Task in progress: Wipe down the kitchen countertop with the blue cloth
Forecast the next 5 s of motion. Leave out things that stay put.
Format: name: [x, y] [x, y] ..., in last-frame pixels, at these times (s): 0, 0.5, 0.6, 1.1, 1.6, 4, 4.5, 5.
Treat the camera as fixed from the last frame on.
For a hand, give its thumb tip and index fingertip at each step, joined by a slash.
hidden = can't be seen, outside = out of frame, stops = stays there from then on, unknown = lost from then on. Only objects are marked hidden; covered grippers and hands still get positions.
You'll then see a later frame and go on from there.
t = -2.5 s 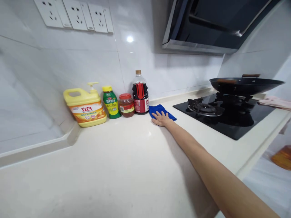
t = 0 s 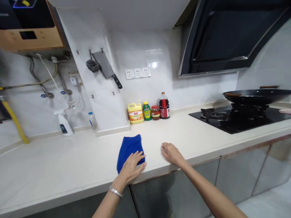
blue cloth: [130, 151] [133, 154] [131, 153] [110, 156] [74, 166] [40, 191] outside outside
left hand: [145, 165]/[146, 157] [142, 145]/[140, 139] [143, 145]/[140, 138] [123, 147]/[121, 142] [91, 152]/[82, 150] [63, 173]/[59, 168] outside [18, 193]/outside
right hand: [163, 149]/[162, 150] [163, 149]/[162, 150] [164, 149]/[162, 150] [167, 150]/[164, 148] [189, 152]/[184, 145] unknown

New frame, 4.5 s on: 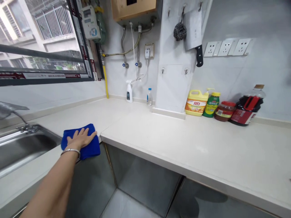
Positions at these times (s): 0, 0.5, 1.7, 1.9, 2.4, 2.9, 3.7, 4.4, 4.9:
blue cloth: [81, 142] [91, 136] [234, 148] [233, 147] [235, 143] [244, 155] [247, 153] [240, 119] [225, 153]
left hand: [95, 131]/[87, 128] [108, 125]/[99, 122] [212, 148]/[212, 141] [210, 148]/[210, 139] [216, 130]/[212, 134] [234, 149]/[222, 137] [224, 144]/[224, 142] [205, 118]/[210, 115] [210, 148]/[207, 140]

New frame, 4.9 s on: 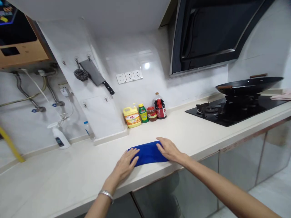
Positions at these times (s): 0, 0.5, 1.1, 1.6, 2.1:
blue cloth: [148, 153] [146, 151] [149, 153] [166, 139] [190, 132]
left hand: [137, 157]/[138, 150] [148, 166]/[147, 156] [107, 172]/[104, 165] [105, 174]/[102, 166] [105, 175]/[104, 166]
right hand: [158, 144]/[155, 139] [154, 148]/[152, 143] [133, 163]/[131, 156] [154, 143]/[153, 139] [174, 135]/[173, 129]

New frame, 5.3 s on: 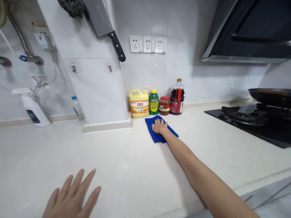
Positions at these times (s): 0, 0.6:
blue cloth: [161, 129] [146, 158]
left hand: [87, 208]/[97, 189] [97, 187]/[92, 169]
right hand: [153, 124]/[156, 120] [134, 155]/[134, 144]

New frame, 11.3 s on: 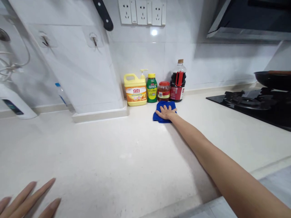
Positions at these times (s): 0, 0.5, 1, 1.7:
blue cloth: [165, 112] [144, 119] [132, 133] [134, 159]
right hand: [156, 110]/[161, 106] [133, 120]/[137, 113] [117, 136]/[124, 125] [125, 170]/[134, 143]

